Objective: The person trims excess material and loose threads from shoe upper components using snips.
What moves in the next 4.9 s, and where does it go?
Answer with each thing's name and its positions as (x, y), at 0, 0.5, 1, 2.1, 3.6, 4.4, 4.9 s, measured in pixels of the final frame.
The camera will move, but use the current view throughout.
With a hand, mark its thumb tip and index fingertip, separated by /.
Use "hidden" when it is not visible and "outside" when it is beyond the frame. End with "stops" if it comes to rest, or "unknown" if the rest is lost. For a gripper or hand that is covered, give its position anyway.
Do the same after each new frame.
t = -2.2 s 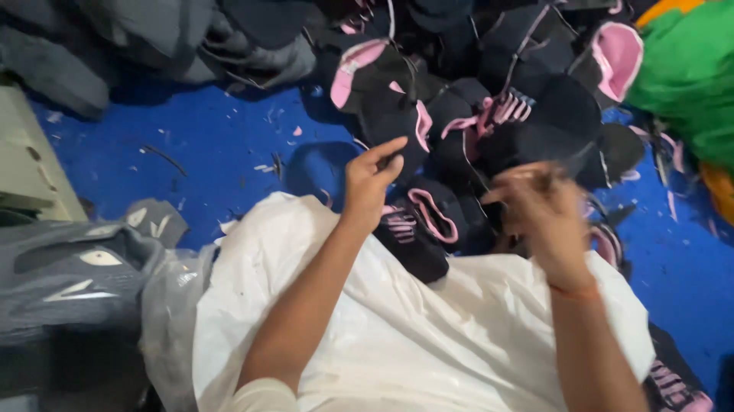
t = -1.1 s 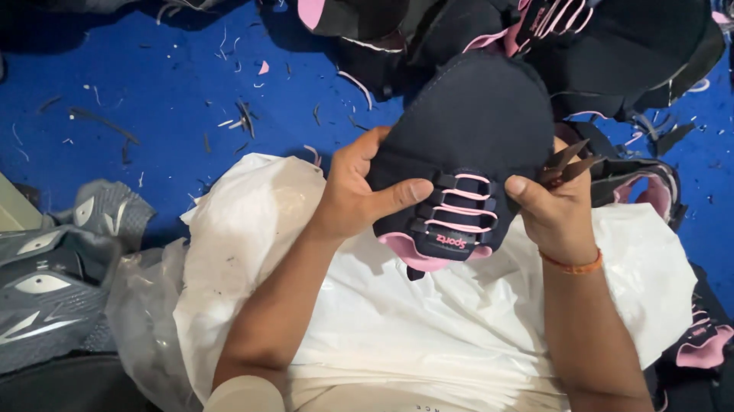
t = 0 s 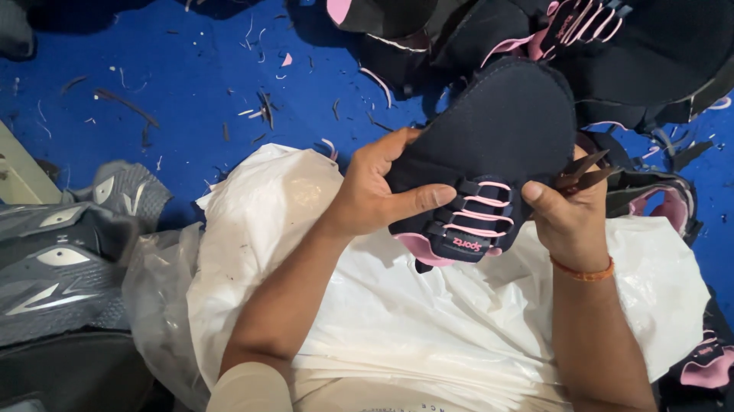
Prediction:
navy shoe upper with pink laces: (484, 162) (481, 161) (545, 110) (508, 123) (494, 118) (475, 130) (497, 119)
metal thread snips: (583, 174) (576, 174) (609, 179) (504, 183) (487, 195) (488, 195) (478, 188)
left hand: (449, 197)/(448, 152) (449, 193)/(446, 148) (459, 171)/(465, 166) (464, 191)/(465, 142) (447, 183)/(454, 145) (445, 183)/(471, 166) (454, 188)/(467, 158)
right hand: (528, 186)/(534, 139) (525, 183)/(529, 139) (561, 166)/(582, 144) (493, 193)/(513, 168) (470, 210)/(493, 182) (471, 209)/(493, 184) (461, 200)/(489, 177)

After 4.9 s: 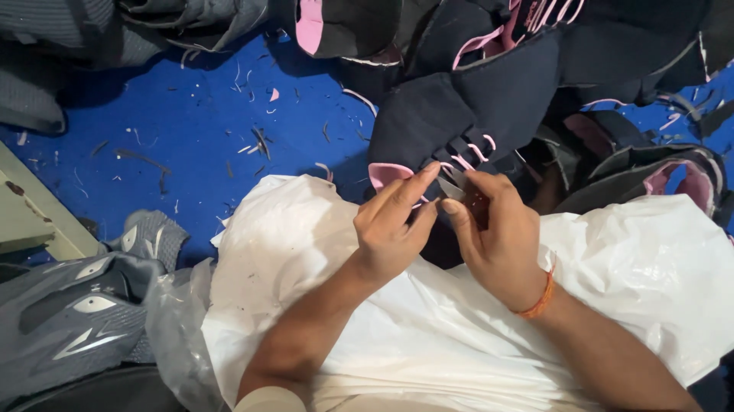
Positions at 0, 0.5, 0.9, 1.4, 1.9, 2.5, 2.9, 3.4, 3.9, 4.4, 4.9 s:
navy shoe upper with pink laces: (461, 117) (460, 118) (460, 118) (451, 121) (475, 130) (474, 130) (459, 103) (466, 98) (468, 98) (476, 99) (458, 160)
metal thread snips: (459, 189) (455, 190) (455, 189) (451, 199) (460, 198) (452, 201) (504, 181) (528, 174) (530, 174) (544, 172) (588, 160)
left hand: (432, 193)/(429, 165) (430, 195)/(427, 170) (430, 195)/(424, 169) (422, 194)/(407, 170) (432, 201)/(411, 179) (427, 202)/(409, 177) (412, 181)/(378, 142) (415, 190)/(414, 152) (416, 195)/(414, 153) (407, 179)/(394, 138) (379, 214)/(418, 172)
right hand: (443, 204)/(469, 176) (445, 201)/(468, 184) (444, 198)/(469, 182) (447, 209)/(464, 182) (449, 214)/(468, 192) (449, 218)/(462, 200) (478, 201)/(503, 175) (486, 166)/(500, 139) (490, 167)/(503, 153) (506, 162)/(515, 143) (532, 161)/(548, 158)

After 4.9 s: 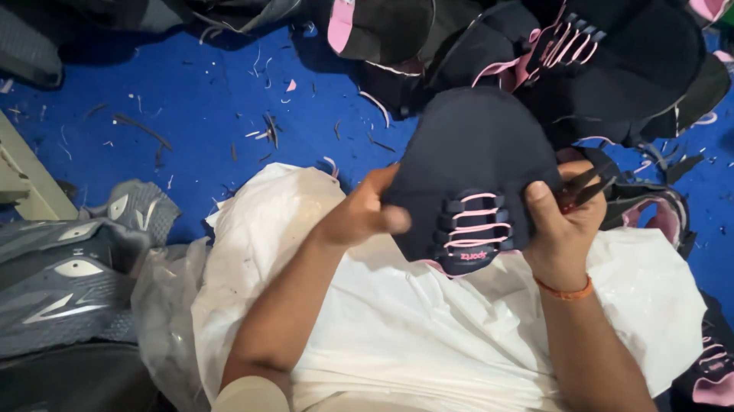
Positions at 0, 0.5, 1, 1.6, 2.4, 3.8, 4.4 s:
navy shoe upper with pink laces: (476, 177) (452, 186) (452, 187) (455, 181) (456, 158) (485, 138) (481, 166)
metal thread snips: (583, 190) (539, 179) (541, 207) (561, 192) (539, 169) (577, 180) (560, 167)
left hand: (406, 216)/(441, 183) (417, 187)/(427, 163) (405, 177)/(417, 148) (406, 182)/(422, 154) (395, 163)/(437, 116) (470, 230)/(450, 214) (452, 230)/(433, 187)
right hand: (536, 186)/(548, 185) (508, 188)/(512, 185) (501, 233)/(498, 191) (511, 212)/(508, 178) (534, 167)/(510, 166) (543, 189)/(517, 183) (542, 171)/(524, 173)

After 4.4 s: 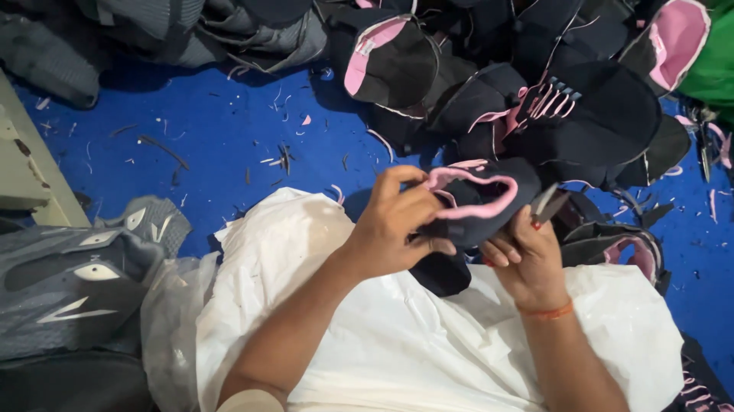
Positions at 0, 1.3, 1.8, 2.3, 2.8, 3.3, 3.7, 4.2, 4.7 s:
navy shoe upper with pink laces: (479, 200) (451, 190) (445, 218) (413, 189) (444, 201) hidden hidden hidden hidden
navy shoe upper with pink laces: hidden hidden hidden hidden hidden (463, 200) (463, 200) (496, 178) (492, 143)
metal thread snips: (546, 207) (535, 210) (519, 223) (480, 240) (524, 200) hidden hidden hidden hidden
left hand: (454, 252)/(439, 213) (376, 173)/(361, 167) (451, 232)/(438, 179) (448, 202)/(442, 201) (352, 148)/(346, 147) (393, 159)/(388, 153) (423, 234)/(427, 217) (456, 228)/(459, 213) (432, 194)/(430, 190)
right hand: (530, 210)/(515, 211) (494, 217)/(494, 185) (480, 237)/(474, 201) (451, 245)/(452, 231) (488, 210)/(487, 185) outside/(717, 253) (556, 214)/(569, 188) (531, 200)/(539, 196) (447, 263)/(453, 263)

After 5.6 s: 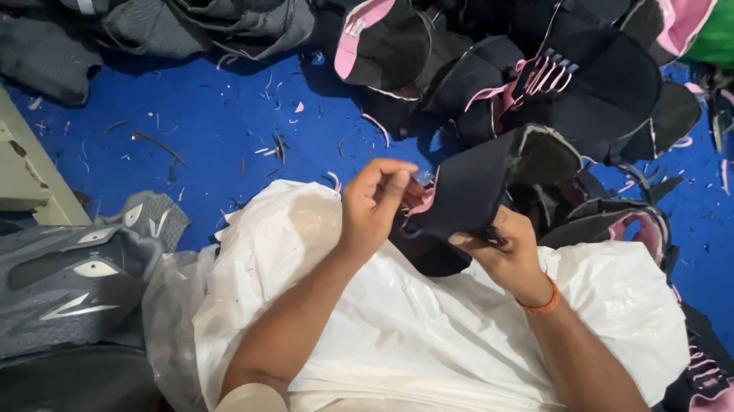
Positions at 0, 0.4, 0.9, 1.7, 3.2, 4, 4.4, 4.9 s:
navy shoe upper with pink laces: (487, 183) (474, 169) (433, 151) (413, 132) (464, 204) (472, 184) (470, 190) (469, 188)
metal thread snips: (493, 236) (547, 221) (627, 199) (617, 183) (561, 203) (552, 194) (555, 197) (560, 191)
left hand: (413, 183)/(418, 175) (447, 213)/(428, 188) (410, 182)/(393, 169) (380, 165)/(371, 156) (419, 236)/(431, 211) (426, 232)/(415, 183) (424, 223)/(415, 219) (339, 172)/(354, 173)
right hand: (454, 236)/(455, 218) (469, 217)/(484, 194) (571, 188)/(570, 195) (574, 170)/(578, 183) (536, 193)/(522, 192) (507, 197)/(511, 176) (513, 201)/(521, 194) (523, 193)/(526, 190)

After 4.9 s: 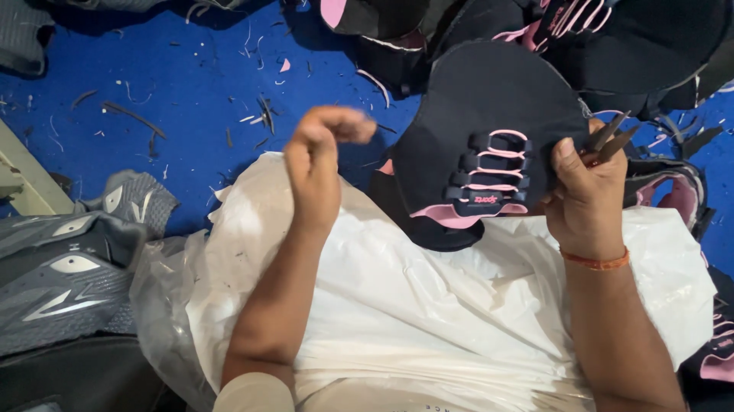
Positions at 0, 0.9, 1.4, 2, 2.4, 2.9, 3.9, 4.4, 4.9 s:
navy shoe upper with pink laces: (491, 135) (456, 164) (460, 162) (510, 112) (473, 91) (484, 98) (492, 104) (487, 101) (489, 107)
metal thread snips: (608, 140) (563, 167) (574, 173) (605, 171) (561, 141) (476, 175) (476, 189) (471, 192) (470, 192)
left hand: (335, 125)/(354, 125) (408, 179)/(420, 143) (414, 186)/(427, 160) (434, 167)/(440, 167) (422, 156)/(440, 164) (433, 169)/(447, 170) (433, 172)/(425, 198) (428, 173)/(431, 196) (433, 167)/(440, 190)
right hand: (561, 143)/(563, 138) (528, 176)/(514, 148) (533, 185)/(523, 142) (564, 164)/(565, 138) (545, 148)/(564, 137) (467, 191)/(486, 158) (467, 201)/(489, 182) (468, 210)/(484, 188) (464, 211)/(487, 187)

